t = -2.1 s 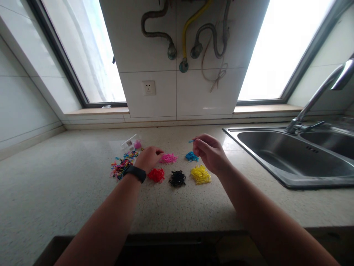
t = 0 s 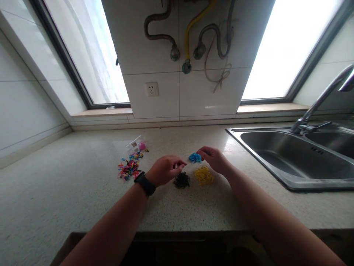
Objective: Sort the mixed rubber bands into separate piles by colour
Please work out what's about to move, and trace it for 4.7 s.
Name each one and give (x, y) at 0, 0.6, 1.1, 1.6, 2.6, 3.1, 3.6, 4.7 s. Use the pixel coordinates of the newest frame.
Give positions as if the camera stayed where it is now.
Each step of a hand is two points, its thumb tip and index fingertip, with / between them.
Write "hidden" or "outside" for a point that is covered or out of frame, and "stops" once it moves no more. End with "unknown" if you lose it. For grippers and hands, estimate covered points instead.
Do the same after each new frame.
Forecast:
black rubber band: hidden hidden hidden hidden hidden (146, 156) (175, 167) (171, 165)
left hand: (184, 166)/(186, 166) (139, 156)/(141, 156) (135, 166)/(137, 166) (134, 164)/(134, 165) (135, 159)/(134, 160) (148, 156)/(147, 157) (176, 166)/(175, 168) (171, 164)/(171, 165)
right hand: (198, 152)/(197, 156) (197, 153)/(197, 157) (201, 151)/(200, 154) (201, 151)/(200, 154) (201, 150)/(200, 153) (201, 150)/(200, 153) (184, 161)/(184, 163) (187, 160)/(189, 160)

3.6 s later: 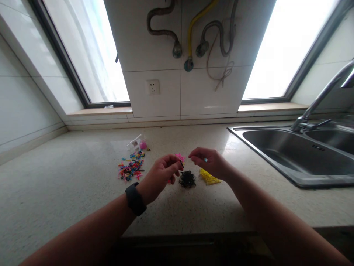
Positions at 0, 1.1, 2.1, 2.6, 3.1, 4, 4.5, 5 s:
black rubber band: (181, 165) (178, 163) (182, 166) (185, 167) (175, 178) (183, 177) hidden hidden
yellow rubber band: hidden (191, 157) (195, 151) (197, 149) (196, 149) (196, 149) (196, 150) (207, 141)
left hand: (183, 164)/(181, 166) (179, 161)/(178, 163) (182, 165)/(181, 167) (185, 169)/(181, 172) (176, 171)/(176, 174) (181, 179)/(181, 179) (179, 178)/(180, 176) (159, 165)/(161, 166)
right hand: (191, 159)/(190, 161) (195, 157)/(197, 157) (198, 154)/(199, 154) (200, 152)/(201, 152) (200, 151)/(201, 151) (199, 152)/(200, 152) (199, 153)/(200, 152) (211, 143)/(212, 144)

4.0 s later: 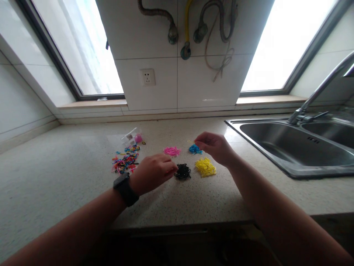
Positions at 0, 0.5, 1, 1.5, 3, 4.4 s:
yellow rubber band: (191, 141) (191, 142) (203, 133) hidden hidden hidden
left hand: (176, 172)/(176, 172) (174, 170)/(175, 169) (153, 158)/(156, 159) (155, 161)/(156, 162) (136, 155)/(136, 154) (136, 152)/(135, 152)
right hand: (194, 144)/(196, 144) (194, 145)/(196, 145) (207, 134)/(207, 136) (208, 144)/(209, 144) (204, 153)/(205, 155) (203, 153)/(204, 156)

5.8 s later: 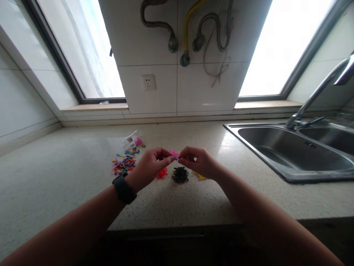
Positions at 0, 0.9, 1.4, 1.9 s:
blue rubber band: (175, 158) (168, 154) (165, 152) (164, 152)
red rubber band: (178, 157) (188, 146) (197, 139) (196, 142)
left hand: (176, 158)/(174, 158) (168, 152)/(166, 156) (164, 149)/(164, 156) (164, 148)/(164, 157)
right hand: (178, 161)/(180, 160) (190, 149)/(191, 151) (200, 143)/(201, 145) (200, 143)/(199, 146)

